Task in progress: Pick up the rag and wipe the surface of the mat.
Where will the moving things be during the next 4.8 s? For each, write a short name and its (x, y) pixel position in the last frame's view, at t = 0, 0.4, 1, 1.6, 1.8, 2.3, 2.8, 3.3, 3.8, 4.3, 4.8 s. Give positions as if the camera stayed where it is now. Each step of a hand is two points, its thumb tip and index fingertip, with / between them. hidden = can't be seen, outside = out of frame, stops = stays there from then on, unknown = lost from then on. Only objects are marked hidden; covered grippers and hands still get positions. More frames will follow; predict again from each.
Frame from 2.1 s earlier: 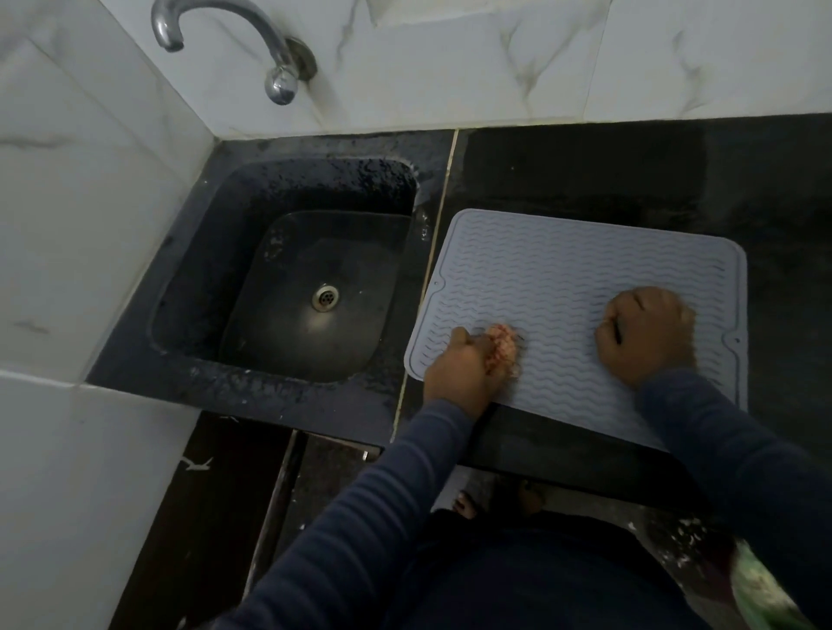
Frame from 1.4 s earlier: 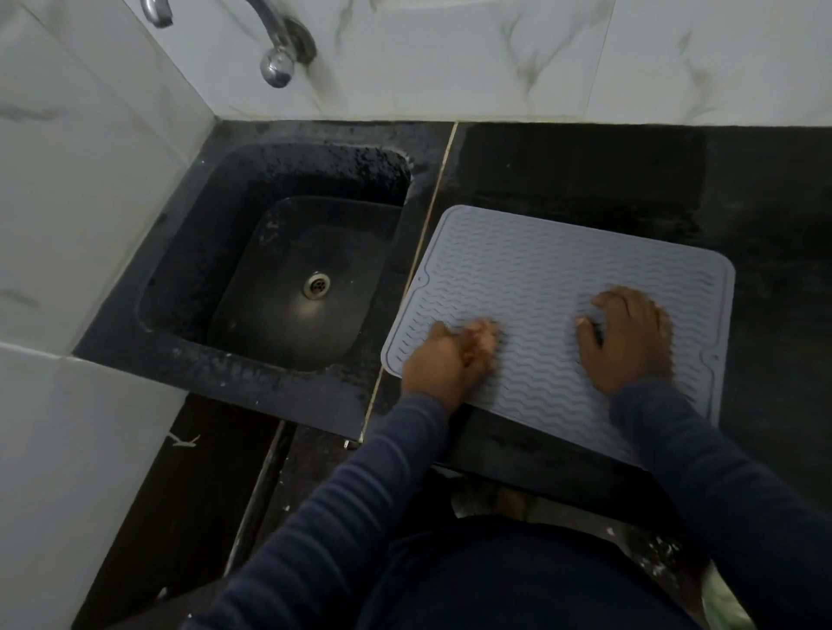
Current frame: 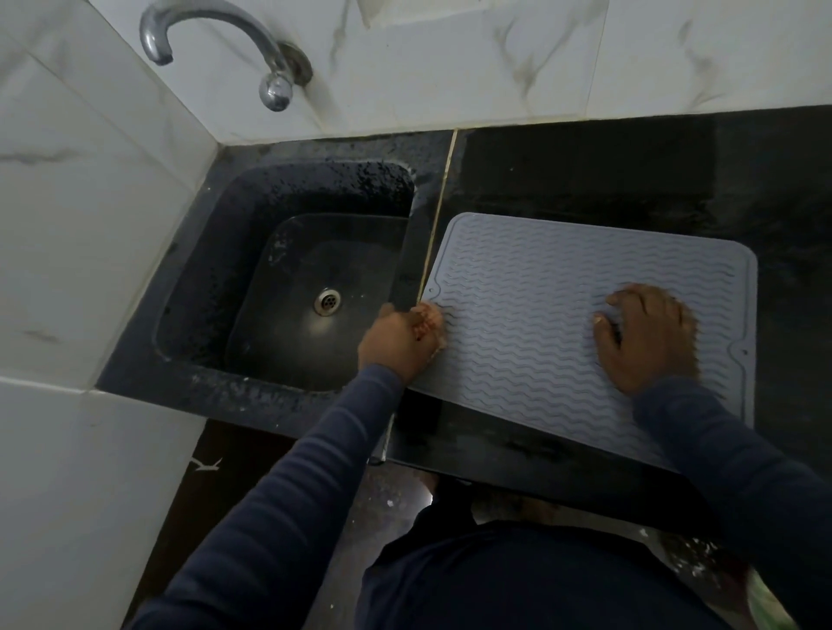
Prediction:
orange checkered rag: (428, 323) (438, 324) (446, 318) (429, 315) (486, 307) (463, 301) (438, 301) (433, 295) (445, 288) (471, 285) (507, 298)
left hand: (443, 329)/(422, 323) (452, 331)/(427, 327) (461, 322)/(433, 318) (445, 304)/(420, 323) (498, 316)/(478, 304) (474, 308)/(459, 304) (453, 290)/(429, 304) (446, 280)/(423, 298) (460, 288)/(437, 290) (480, 288)/(465, 287) (513, 302)/(497, 299)

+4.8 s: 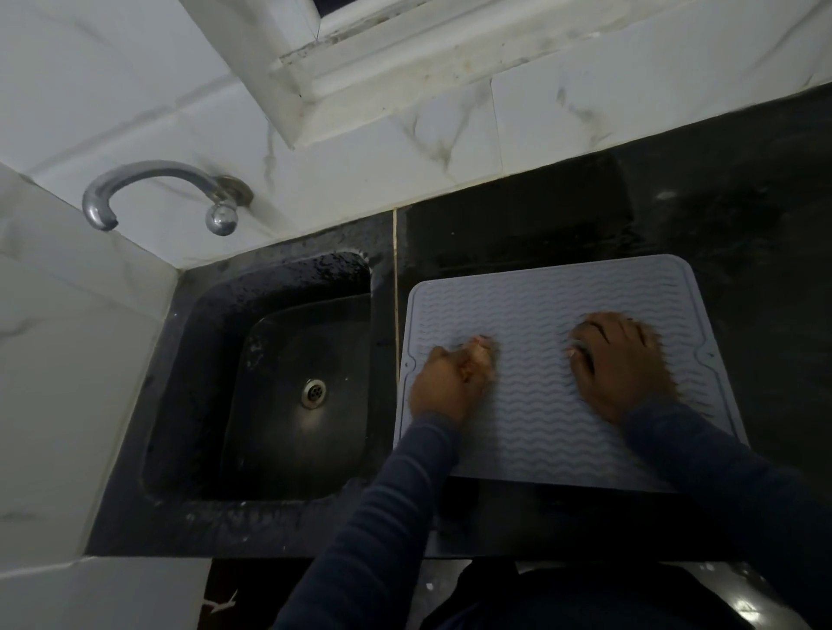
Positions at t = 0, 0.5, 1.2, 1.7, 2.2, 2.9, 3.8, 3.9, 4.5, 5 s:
orange checkered rag: (480, 356) (517, 365) (475, 341) (519, 337) (524, 330) (500, 332) (421, 329) (469, 316) (461, 308) (419, 320)
left hand: (486, 360)/(471, 358) (529, 377)/(508, 367) (482, 343)/(469, 342) (528, 342)/(511, 334) (534, 338)/(514, 327) (511, 336)/(491, 330) (433, 319)/(413, 333) (483, 316)/(467, 330) (473, 306)/(459, 320) (437, 305)/(420, 332)
right hand: (575, 351)/(578, 336) (576, 349)/(578, 336) (567, 321)/(576, 303) stops

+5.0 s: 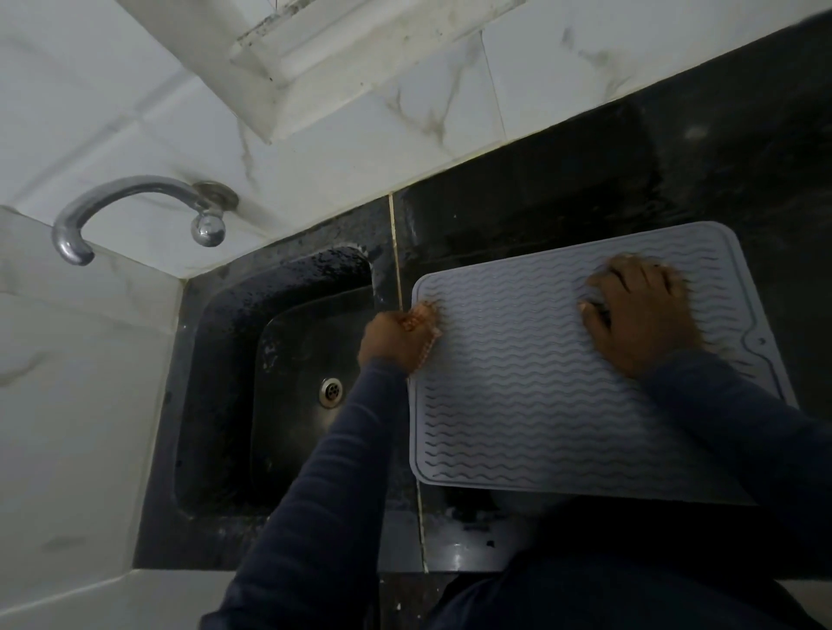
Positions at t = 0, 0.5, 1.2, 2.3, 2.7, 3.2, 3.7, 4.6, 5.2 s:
orange checkered rag: (424, 322) (425, 322) (424, 307) (427, 300) (518, 281) (532, 282) (455, 274) (463, 273) (514, 263)
left hand: (442, 306)/(427, 333) (441, 315)/(423, 328) (439, 293)/(422, 316) (438, 287)/(424, 311) (527, 280)/(510, 287) (539, 283)/(526, 298) (464, 259)/(460, 291) (475, 265)/(456, 289) (516, 265)/(506, 260)

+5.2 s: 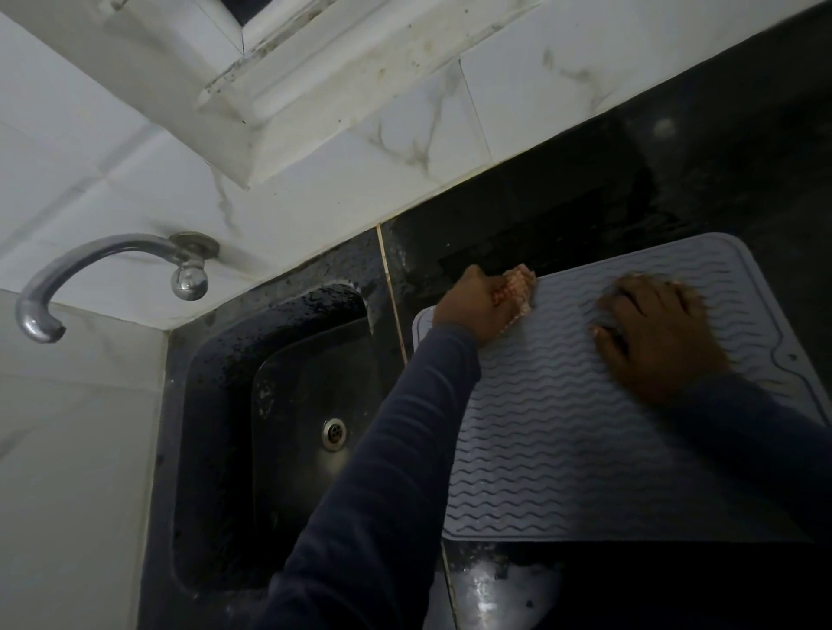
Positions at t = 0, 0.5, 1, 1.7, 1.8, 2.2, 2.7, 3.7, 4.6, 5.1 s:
orange checkered rag: (516, 290) (479, 303) (419, 325) (429, 316) (428, 316) (478, 306) (425, 323) (478, 301) (425, 314) (411, 345)
left hand: (519, 293)/(507, 286) (476, 301)/(469, 308) (426, 319)/(410, 323) (439, 307)/(428, 325) (435, 301)/(428, 322) (480, 304)/(469, 307) (443, 315)/(420, 322) (481, 297)/(476, 308) (428, 313)/(413, 322) (419, 348)/(404, 349)

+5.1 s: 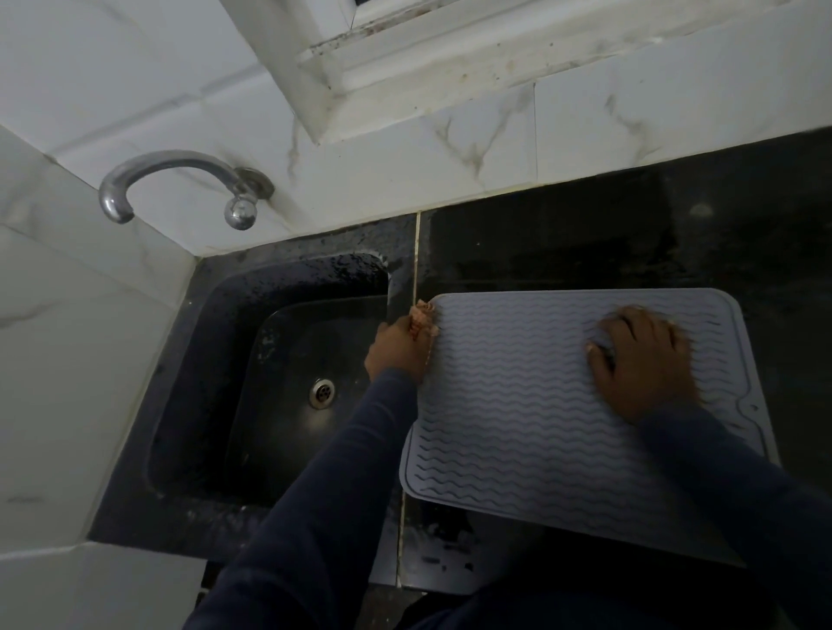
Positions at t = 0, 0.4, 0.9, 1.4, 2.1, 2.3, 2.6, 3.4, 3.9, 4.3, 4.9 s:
orange checkered rag: (422, 321) (427, 294) (418, 300) (412, 338) (417, 301) (420, 286) (403, 313) (420, 387) (397, 415) (395, 451) (453, 412)
left hand: (430, 323)/(414, 324) (437, 299)/(420, 292) (429, 306)/(406, 298) (426, 346)/(400, 342) (431, 305)/(405, 303) (428, 289)/(407, 285) (413, 316)/(398, 316) (434, 395)/(408, 393) (413, 428)/(384, 422) (407, 473)/(378, 459) (450, 431)/(431, 414)
right hand: (595, 345)/(608, 326) (594, 345)/(607, 324) (594, 344)/(608, 326) (593, 346)/(608, 327) (592, 347)/(607, 326) (592, 346)/(606, 326) (594, 345)/(609, 326) (596, 349)/(611, 328) (593, 350)/(608, 324) (611, 462)/(635, 423) (614, 470)/(638, 428)

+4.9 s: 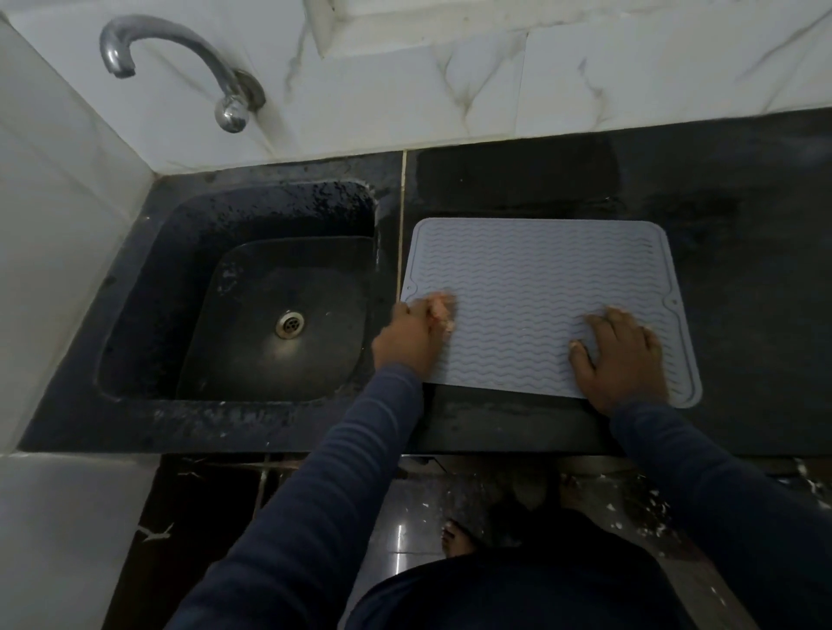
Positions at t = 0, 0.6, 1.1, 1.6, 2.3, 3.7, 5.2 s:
orange checkered rag: (439, 313) (474, 343) (533, 360) (565, 343) (512, 202) stops
grey ribbed silicone mat: (542, 303) (542, 303) (542, 303) (542, 303) (532, 301) (529, 194) (528, 196)
left hand: (441, 320)/(421, 311) (475, 352)/(465, 342) (483, 335)/(487, 330) (467, 340)/(445, 311) (442, 311)/(415, 284) (437, 189)/(424, 215) (465, 213)/(450, 210)
right hand: (576, 344)/(591, 321) (579, 345)/(592, 323) (522, 347)/(531, 339) (570, 349)/(575, 325) (527, 287)/(540, 272) (643, 169)/(648, 194) (582, 187)/(597, 178)

